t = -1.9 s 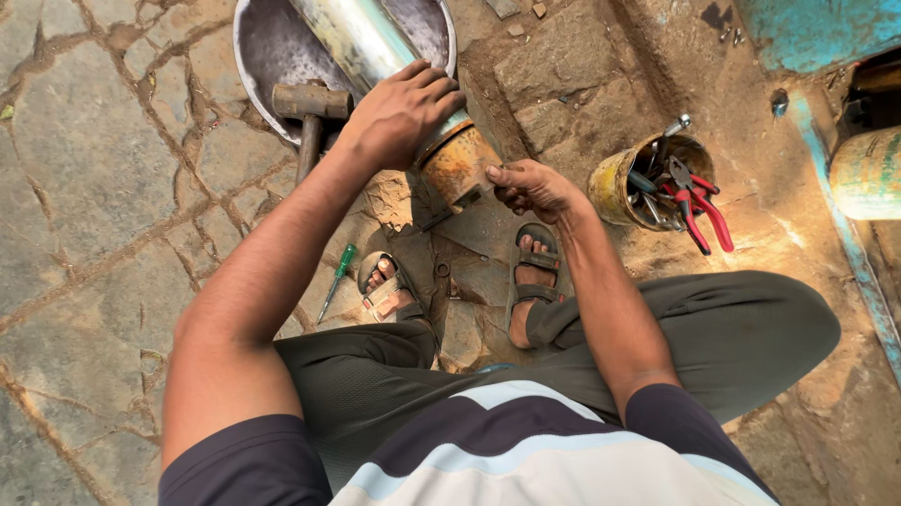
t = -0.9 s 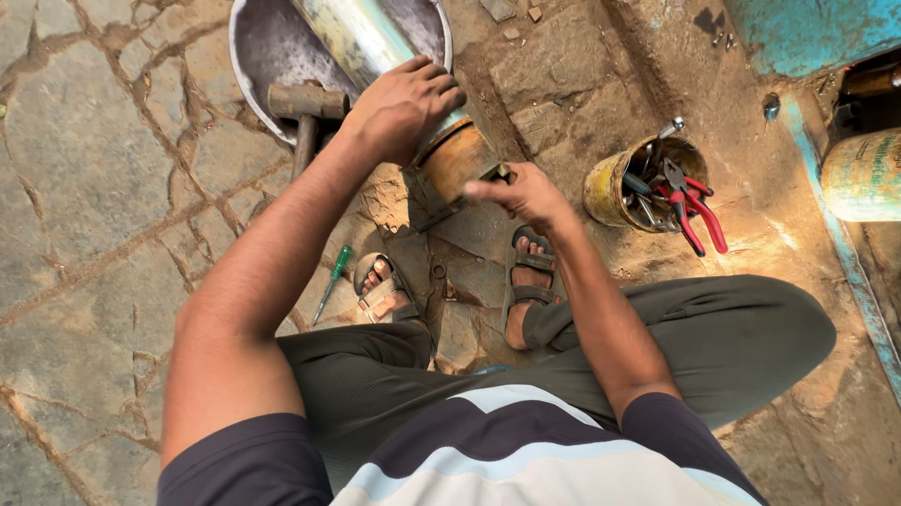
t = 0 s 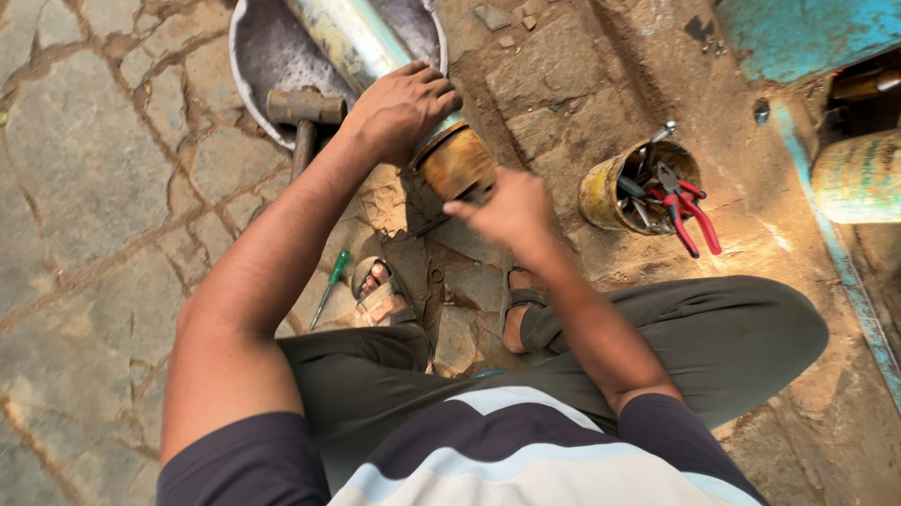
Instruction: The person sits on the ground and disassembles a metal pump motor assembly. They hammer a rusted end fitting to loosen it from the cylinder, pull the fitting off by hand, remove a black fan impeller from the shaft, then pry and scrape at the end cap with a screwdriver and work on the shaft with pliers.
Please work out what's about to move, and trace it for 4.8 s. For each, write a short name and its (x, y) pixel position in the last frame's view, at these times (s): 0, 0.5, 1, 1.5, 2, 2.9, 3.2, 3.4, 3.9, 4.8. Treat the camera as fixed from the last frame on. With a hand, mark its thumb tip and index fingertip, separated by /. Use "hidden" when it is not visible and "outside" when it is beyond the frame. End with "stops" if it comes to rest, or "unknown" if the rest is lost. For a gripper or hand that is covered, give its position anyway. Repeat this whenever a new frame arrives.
rusty cup-shaped end fitting: (458, 164) (444, 173) (439, 171) (428, 183) (432, 182) (437, 178) (447, 172) (460, 168) (462, 171) (463, 176)
left hand: (408, 161)/(452, 94) (398, 155)/(440, 105) (388, 168)/(432, 100) (384, 148)/(416, 110) (380, 159)/(422, 107) (400, 143)/(434, 105) (413, 133)/(444, 98) (420, 133)/(452, 97) (430, 132)/(457, 100) (422, 139)/(457, 107)
right hand: (447, 211)/(484, 188) (463, 197)/(480, 203) (417, 227)/(456, 208) (451, 171)/(427, 173) (480, 174)/(469, 170) (438, 198)/(476, 156) (473, 188)/(487, 155) (498, 152)/(458, 167) (498, 168)/(483, 158) (486, 161)/(465, 174)

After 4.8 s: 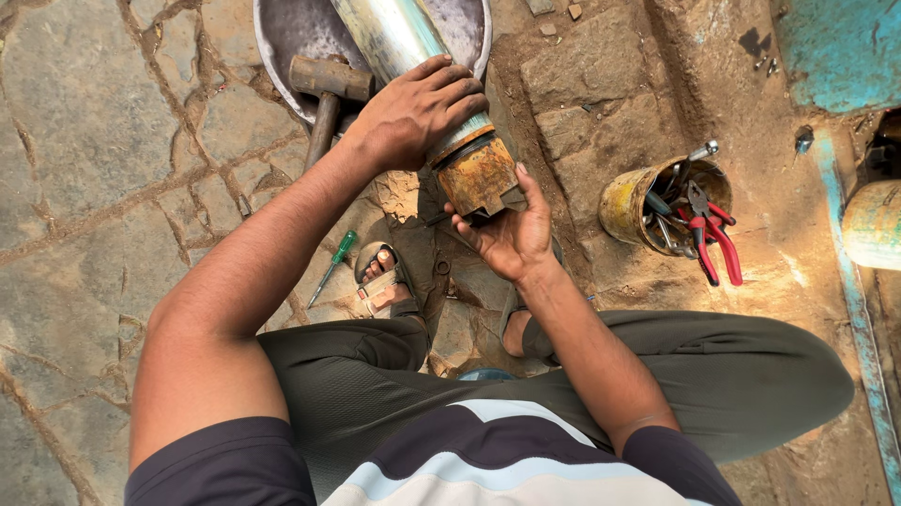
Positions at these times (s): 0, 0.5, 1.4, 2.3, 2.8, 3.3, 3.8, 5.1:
rusty cup-shaped end fitting: (480, 179) (485, 174) (485, 179) (481, 182) (479, 178) (473, 182) (476, 182) (508, 173)
left hand: (435, 130)/(481, 95) (427, 147)/(485, 92) (430, 144)/(487, 94) (441, 133)/(486, 100) (437, 133)/(480, 102) (439, 133)/(476, 99) (432, 133)/(478, 102) (434, 147)/(475, 106)
right hand: (509, 166)/(481, 175) (470, 206)/(535, 160) (547, 165)/(488, 174) (523, 167)/(483, 169) (505, 197)/(520, 162) (447, 205)/(503, 163) (534, 173)/(477, 176) (547, 163)/(501, 138)

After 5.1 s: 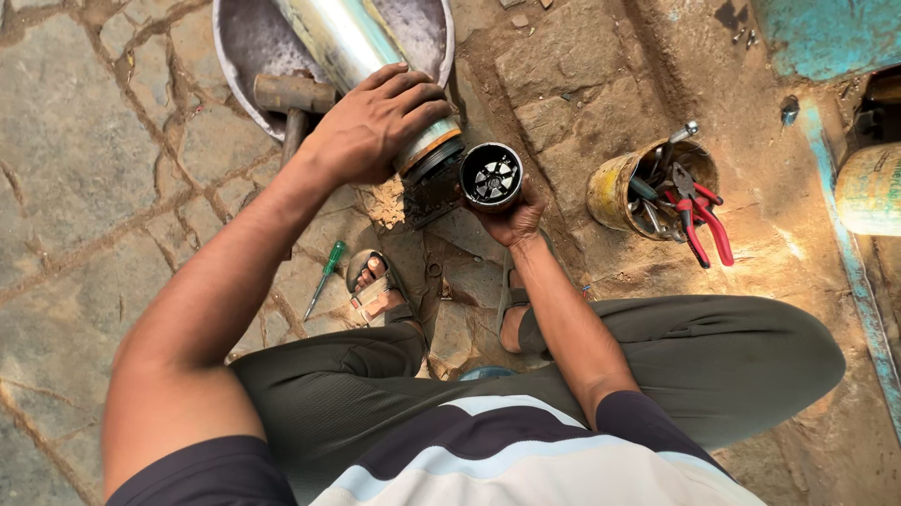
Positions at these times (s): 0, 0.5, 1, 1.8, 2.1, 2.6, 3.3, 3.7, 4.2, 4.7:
rusty cup-shaped end fitting: (491, 176) (514, 146) (506, 137) (583, 117) (586, 114) (583, 112) (581, 120) stops
black segmented impeller disc: (493, 179) (518, 148) (506, 140) (587, 114) (590, 110) (587, 106) (585, 113) stops
left hand: (404, 155)/(445, 106) (498, 124)/(455, 135) (485, 119)/(447, 133) (468, 123)/(451, 126) (468, 122)/(453, 125) (471, 119)/(453, 124) (443, 88)/(460, 107) (460, 91)/(468, 109) (456, 100)/(462, 109) (464, 99)/(467, 109)
right hand: (534, 161)/(481, 137) (564, 134)/(515, 107) (529, 143)/(523, 141) (603, 102)/(617, 107) (578, 105)/(591, 110) (568, 106)/(602, 109) (569, 107)/(591, 115) (577, 111)/(596, 110) (588, 101)/(610, 105) (589, 109)/(607, 105)

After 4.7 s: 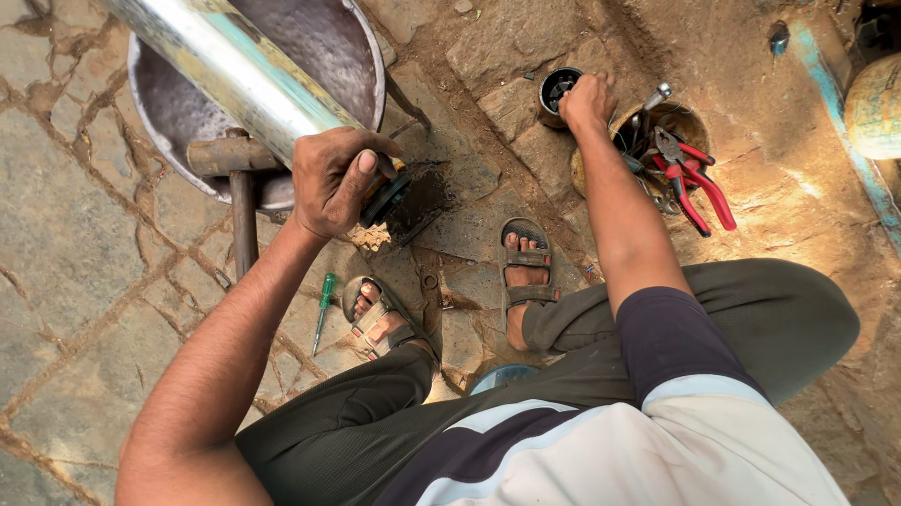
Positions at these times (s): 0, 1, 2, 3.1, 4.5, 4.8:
rusty cup-shaped end fitting: (560, 96) hidden (555, 102) (555, 102) (555, 96) (557, 72)
black segmented impeller disc: (563, 90) (570, 79) (483, 144) (453, 128) (557, 93) (559, 67)
left hand: (375, 151)/(392, 150) (389, 147)/(403, 146) (402, 187)/(397, 150) (408, 208)/(371, 163) (407, 181)/(375, 152) (404, 176)/(374, 148)
right hand: (559, 84)/(580, 75) (597, 57)/(529, 44) (490, 111)/(454, 133) (447, 122)/(427, 109) (570, 92)/(579, 88) (573, 56)/(574, 61)

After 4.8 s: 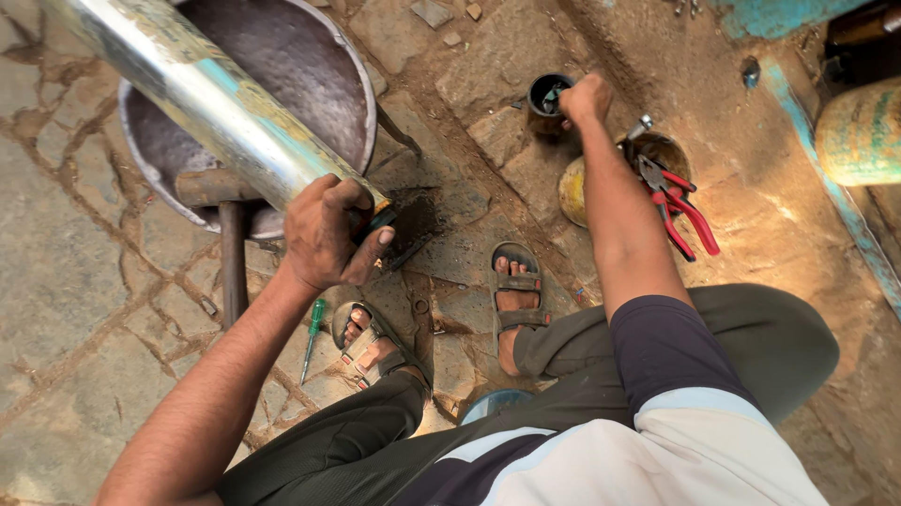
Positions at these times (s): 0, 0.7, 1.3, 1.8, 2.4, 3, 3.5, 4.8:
rusty cup-shaped end fitting: (550, 103) (544, 69) stops
black segmented impeller disc: (552, 97) (550, 62) stops
small dark metal ring: hidden hidden hidden hidden (373, 271) (481, 248) hidden hidden
left hand: (392, 224)/(358, 196) (351, 219)/(336, 192) outside (361, 296)/(335, 242) (335, 302)/(346, 221) (347, 305)/(344, 227) (357, 306)/(361, 230) (355, 294)/(372, 206)
right hand: (568, 88)/(568, 92) (484, 154)/(491, 140) (343, 296)/(385, 247) (342, 287)/(389, 241) (370, 242)/(350, 261) (455, 255)/(469, 244) unknown

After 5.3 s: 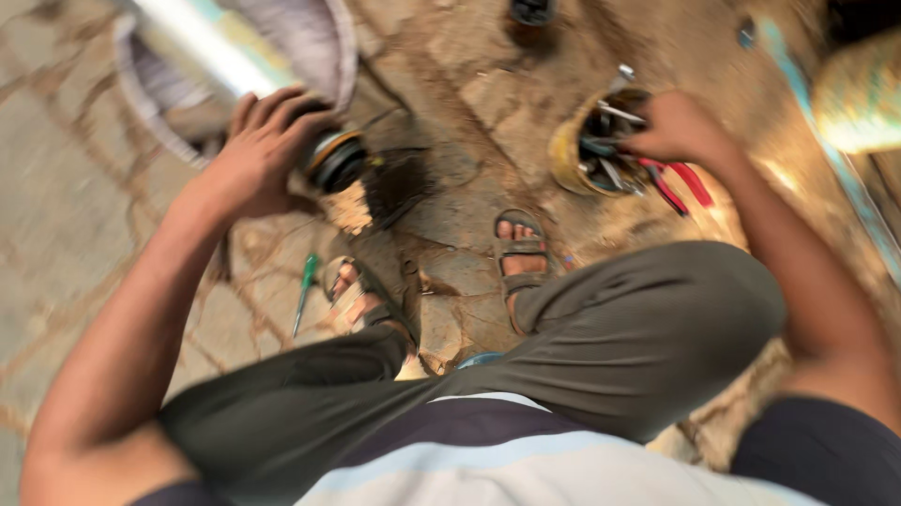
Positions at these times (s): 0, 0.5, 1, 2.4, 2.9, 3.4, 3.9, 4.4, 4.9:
thin screwdriver with black and blue handle: (600, 145) (374, 220) (383, 243) (408, 238) (410, 237) (405, 231) (399, 229) (409, 240) (407, 234)
long flat metal file: (624, 115) (391, 179) (433, 195) (450, 123) (443, 146) (433, 164) stops
left hand: (316, 205)/(333, 116) (368, 276)/(347, 233) (395, 252)/(399, 234) (381, 205)/(392, 188) stops
right hand: (625, 145)/(641, 135) (403, 212)/(432, 199) (429, 224)/(450, 222) (450, 121)/(437, 89) (453, 154)/(443, 149) (435, 171)/(416, 164) (427, 172)/(401, 169) (436, 170)/(408, 166) (435, 172)/(406, 169)

